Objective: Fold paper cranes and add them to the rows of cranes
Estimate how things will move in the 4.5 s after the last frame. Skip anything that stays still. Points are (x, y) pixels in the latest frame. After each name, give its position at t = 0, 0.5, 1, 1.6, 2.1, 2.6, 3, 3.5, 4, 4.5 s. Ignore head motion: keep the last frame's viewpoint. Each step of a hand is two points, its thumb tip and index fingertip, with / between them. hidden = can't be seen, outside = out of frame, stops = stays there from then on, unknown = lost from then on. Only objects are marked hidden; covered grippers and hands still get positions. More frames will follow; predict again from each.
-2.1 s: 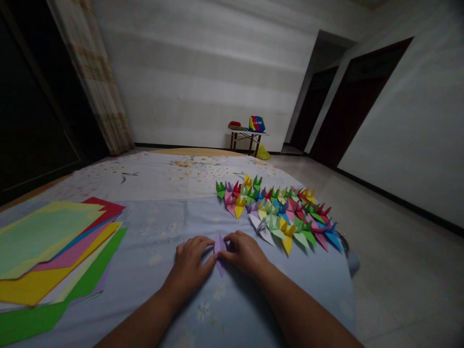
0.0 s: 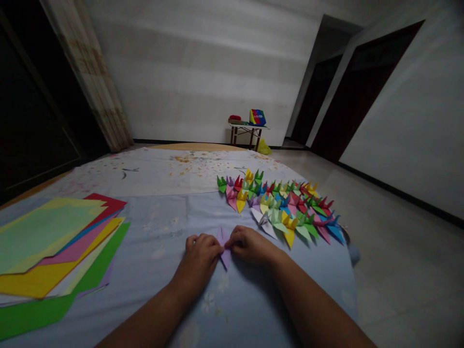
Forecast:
left hand: (219, 255)/(227, 254) (210, 251)/(223, 239) (206, 255)/(219, 256) (211, 256)/(219, 264) (215, 258)/(228, 251) (216, 266)/(228, 256) (214, 269)/(230, 252) (211, 275)/(228, 253) (211, 280)/(227, 255) (215, 257)/(225, 247)
right hand: (234, 249)/(223, 249) (229, 251)/(223, 248) (229, 250)/(224, 249) (229, 251)/(224, 248) (229, 252)/(223, 247) (229, 250)/(224, 248) (230, 250)/(224, 247) (230, 251)/(226, 250) (231, 248)/(226, 248) (232, 240)/(228, 237)

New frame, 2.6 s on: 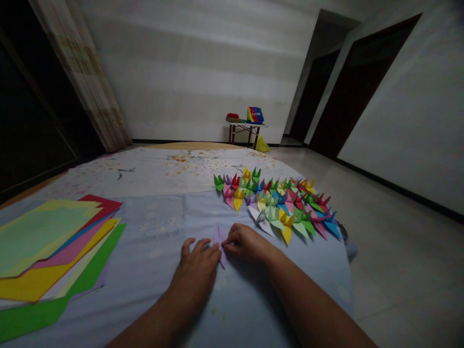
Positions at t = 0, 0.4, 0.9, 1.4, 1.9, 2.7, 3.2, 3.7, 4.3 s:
left hand: (213, 265)/(225, 255) (211, 268)/(226, 251) (208, 274)/(225, 252) (207, 279)/(224, 253) (212, 256)/(221, 246) (216, 254)/(215, 252) (219, 240)/(216, 231) (224, 240)/(225, 245) (221, 239)/(225, 243)
right hand: (226, 249)/(221, 247) (227, 249)/(221, 246) (227, 250)/(223, 249) (228, 247)/(223, 247) (228, 239)/(225, 236) (223, 248)/(224, 236) (219, 240)/(222, 232) (226, 228)/(223, 230) (226, 230)/(223, 230)

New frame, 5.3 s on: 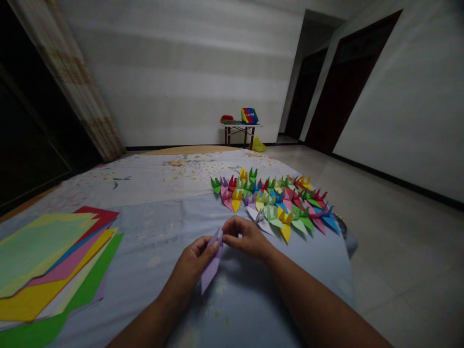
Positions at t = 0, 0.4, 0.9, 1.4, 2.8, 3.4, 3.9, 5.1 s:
left hand: (222, 242)/(224, 244) (222, 242)/(224, 246) (219, 242)/(220, 243) (217, 242)/(217, 237) (218, 240)/(218, 235) (217, 239)/(221, 239) (217, 240)/(221, 237) (215, 236)/(219, 235)
right hand: (222, 240)/(224, 234) (224, 241)/(226, 238) (223, 238)/(222, 236) (220, 240)/(218, 238) (220, 242)/(217, 240) (222, 239)/(220, 241) (222, 242)/(221, 241) (222, 237)/(221, 235)

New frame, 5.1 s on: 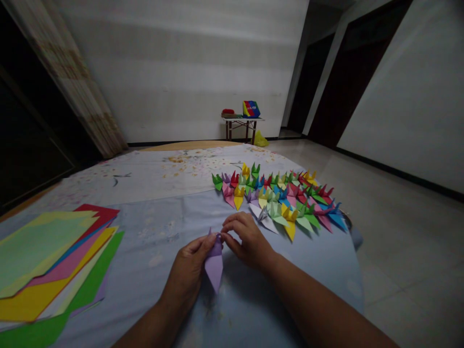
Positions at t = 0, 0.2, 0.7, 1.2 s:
left hand: (217, 236)/(221, 234) (218, 237)/(223, 237) (222, 241)/(224, 246) (224, 245)/(225, 246)

